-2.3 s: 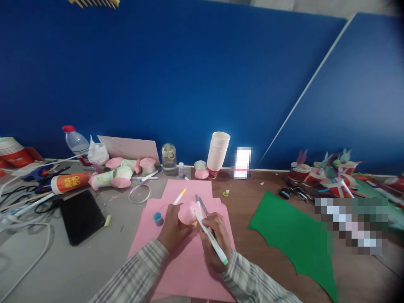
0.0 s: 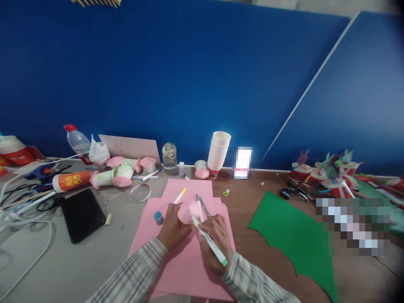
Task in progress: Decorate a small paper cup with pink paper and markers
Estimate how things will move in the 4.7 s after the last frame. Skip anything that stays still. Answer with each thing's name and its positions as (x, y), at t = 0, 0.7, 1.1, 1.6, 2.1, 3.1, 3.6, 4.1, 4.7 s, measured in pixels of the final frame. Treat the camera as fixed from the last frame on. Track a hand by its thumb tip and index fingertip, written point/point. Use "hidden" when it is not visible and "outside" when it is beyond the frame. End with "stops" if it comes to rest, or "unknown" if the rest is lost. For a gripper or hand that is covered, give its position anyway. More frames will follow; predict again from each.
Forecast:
white marker with green end: (210, 242) (216, 221) (216, 222) (216, 222) (217, 223) (209, 238) (209, 235) stops
right hand: (199, 234)/(197, 232) (208, 219)/(207, 204) (208, 219)/(209, 205) (207, 220)/(209, 205) (209, 222)/(211, 206) (202, 232)/(199, 223) (200, 230)/(196, 221) stops

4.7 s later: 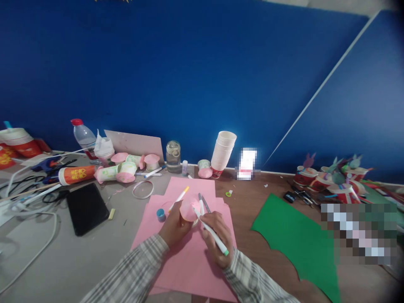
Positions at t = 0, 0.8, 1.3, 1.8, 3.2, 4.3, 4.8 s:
white marker with green end: (213, 234) (212, 230) (212, 231) (213, 237) (208, 236) (211, 242) (205, 240)
right hand: (206, 230)/(200, 220) (206, 226)/(201, 216) (206, 228)/(200, 219) (205, 233)/(200, 223) (201, 233)/(195, 223) (201, 237)/(196, 228) (196, 238)/(191, 229)

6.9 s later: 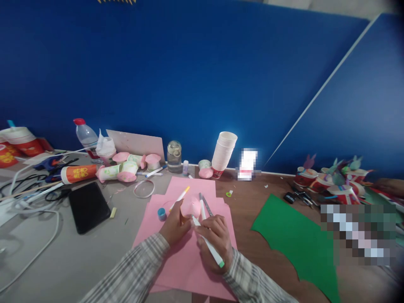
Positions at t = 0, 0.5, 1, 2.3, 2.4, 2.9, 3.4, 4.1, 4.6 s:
right hand: (199, 237)/(194, 231) (204, 237)/(199, 230) (204, 230)/(200, 223) (201, 233)/(197, 227) (200, 234)/(196, 229) (205, 230)/(201, 223) (202, 232)/(198, 225) (203, 233)/(198, 226) (202, 236)/(198, 225)

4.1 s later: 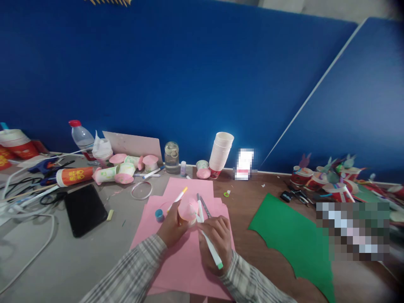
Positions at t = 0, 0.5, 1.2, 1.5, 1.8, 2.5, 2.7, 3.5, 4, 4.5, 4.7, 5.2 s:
white marker with green end: (210, 242) (208, 244) (216, 220) (213, 220) (211, 224) (210, 225) (218, 231) (210, 239) (216, 245) (212, 240) stops
left hand: (193, 220)/(189, 202) (191, 221)/(188, 200) (192, 217)/(190, 203) (198, 227)/(189, 201) (196, 228)/(188, 206) (196, 228)/(189, 205) (193, 226)/(191, 206) stops
right hand: (200, 234)/(195, 226) (199, 237)/(196, 226) (207, 216)/(209, 202) (203, 221)/(205, 204) (202, 224)/(204, 208) (202, 225)/(204, 208) (208, 227)/(209, 212) (201, 231)/(198, 223) (205, 235)/(201, 231) (200, 229)/(198, 225) stops

